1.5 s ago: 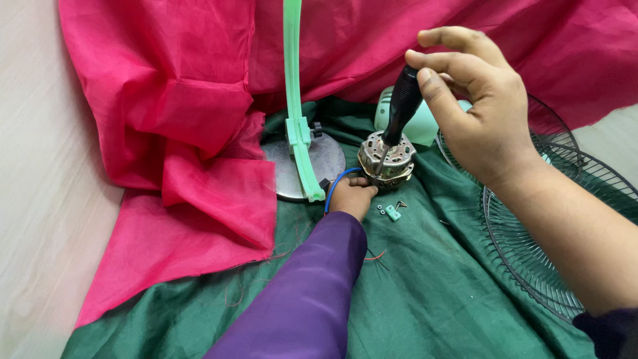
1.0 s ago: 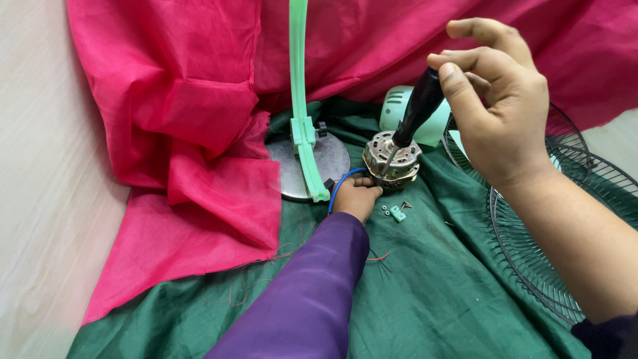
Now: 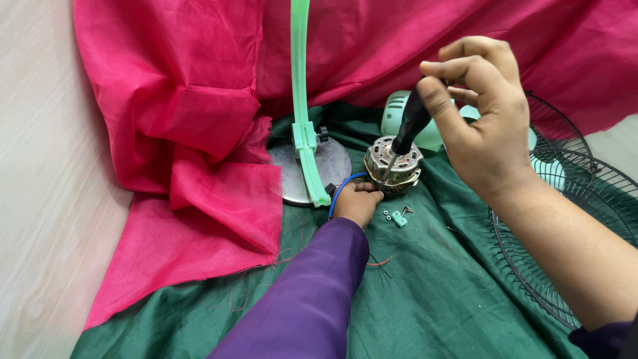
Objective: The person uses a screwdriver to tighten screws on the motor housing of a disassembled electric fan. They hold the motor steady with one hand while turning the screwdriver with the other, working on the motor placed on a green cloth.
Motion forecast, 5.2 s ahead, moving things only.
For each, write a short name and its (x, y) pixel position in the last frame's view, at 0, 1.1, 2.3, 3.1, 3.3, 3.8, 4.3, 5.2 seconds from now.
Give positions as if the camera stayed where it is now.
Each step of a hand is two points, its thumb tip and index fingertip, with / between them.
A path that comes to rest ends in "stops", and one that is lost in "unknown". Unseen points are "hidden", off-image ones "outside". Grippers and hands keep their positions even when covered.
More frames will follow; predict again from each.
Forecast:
black-handled screwdriver: (410, 128) (416, 132) (427, 130) (420, 131) (417, 135) (410, 132) (423, 132) (412, 127)
right hand: (424, 82)/(428, 72) (436, 89)/(433, 78) (426, 98)/(442, 81) (437, 102)/(436, 79) (418, 101)/(434, 82) (414, 101)/(423, 79) (446, 96)/(440, 74) (436, 92)/(425, 73)

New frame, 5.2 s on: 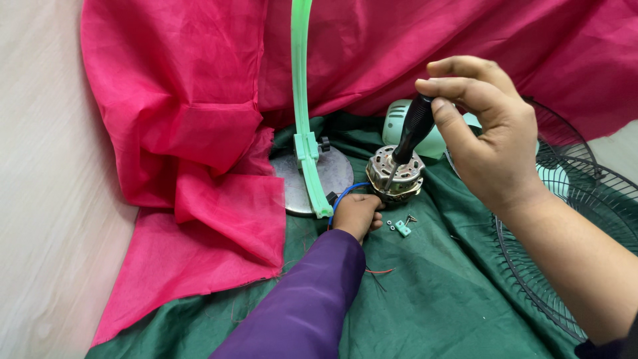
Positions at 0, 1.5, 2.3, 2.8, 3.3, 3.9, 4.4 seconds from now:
right hand: (434, 103)/(423, 86) (410, 101)/(423, 82) (422, 97)/(427, 80) (427, 101)/(427, 82) (424, 95)/(430, 86) (417, 98)/(435, 85) (419, 101)/(428, 89)

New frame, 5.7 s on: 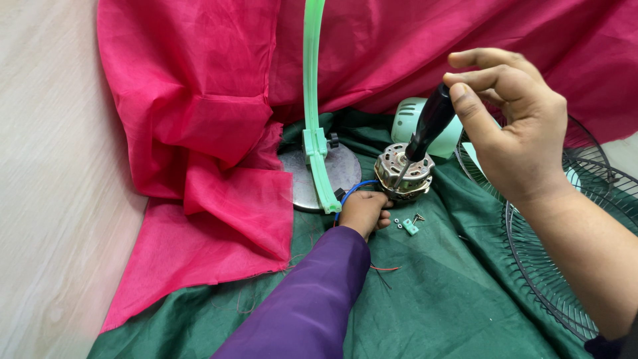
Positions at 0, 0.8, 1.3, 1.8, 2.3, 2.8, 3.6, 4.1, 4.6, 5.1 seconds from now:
right hand: (456, 91)/(456, 90) (450, 94)/(467, 77) (446, 97)/(469, 81) (439, 99)/(455, 73) (444, 94)/(457, 73) (440, 104)/(455, 82) (447, 103)/(465, 74) (433, 109)/(437, 77) (423, 117)/(430, 85) (437, 106)/(458, 85)

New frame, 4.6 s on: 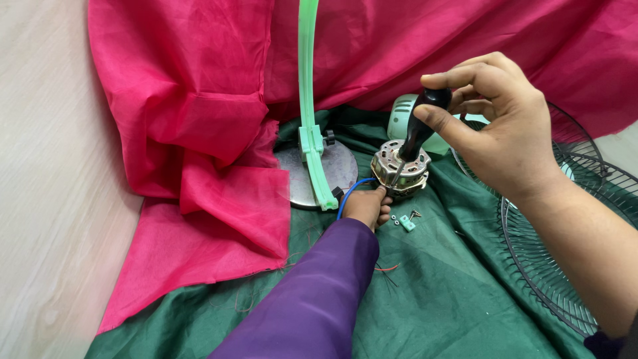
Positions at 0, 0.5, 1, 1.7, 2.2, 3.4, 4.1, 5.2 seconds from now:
right hand: (422, 114)/(428, 82) (436, 103)/(457, 82) (440, 96)/(458, 79) (445, 88)/(443, 67) (441, 97)/(443, 77) (432, 102)/(433, 84) (465, 95)/(453, 83) (451, 95)/(450, 80)

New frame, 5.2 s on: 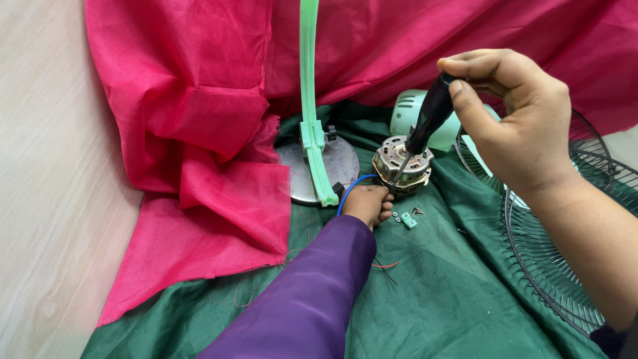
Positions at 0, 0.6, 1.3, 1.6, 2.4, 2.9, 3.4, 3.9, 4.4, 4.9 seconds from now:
right hand: (454, 89)/(453, 72) (441, 88)/(452, 71) (440, 89)/(453, 72) (441, 87)/(455, 65) (461, 81)/(451, 73) (452, 79)/(460, 73) (473, 66)/(458, 65) (438, 90)/(451, 66) (449, 88)/(464, 60) (448, 98)/(460, 70)

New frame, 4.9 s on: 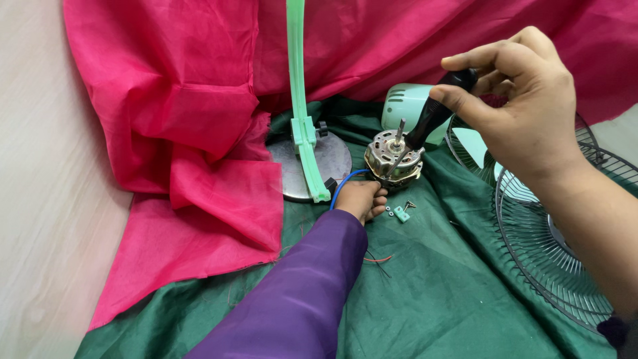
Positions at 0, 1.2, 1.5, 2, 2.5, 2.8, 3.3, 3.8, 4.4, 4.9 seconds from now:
black-handled screwdriver: (428, 122) (413, 118) (415, 119) (420, 118) (427, 117) (423, 119) (498, 125) (513, 155) (503, 161) (498, 157)
left hand: (377, 184)/(380, 185) (378, 181)/(382, 183) (378, 182)/(382, 184) (378, 181)/(381, 183) (377, 180)/(381, 183) (378, 180)/(382, 183) (380, 178)/(385, 177) (369, 170)/(368, 161) (445, 267)/(461, 227) (450, 256)/(446, 210)
right hand: (438, 91)/(449, 62) (437, 87)/(433, 61) (429, 84)/(429, 58) (439, 82)/(439, 65) (450, 80)/(441, 63) (437, 98)/(441, 59) (526, 109)/(574, 84) (512, 176)/(547, 178) (496, 195)/(519, 162) (494, 191)/(507, 163)

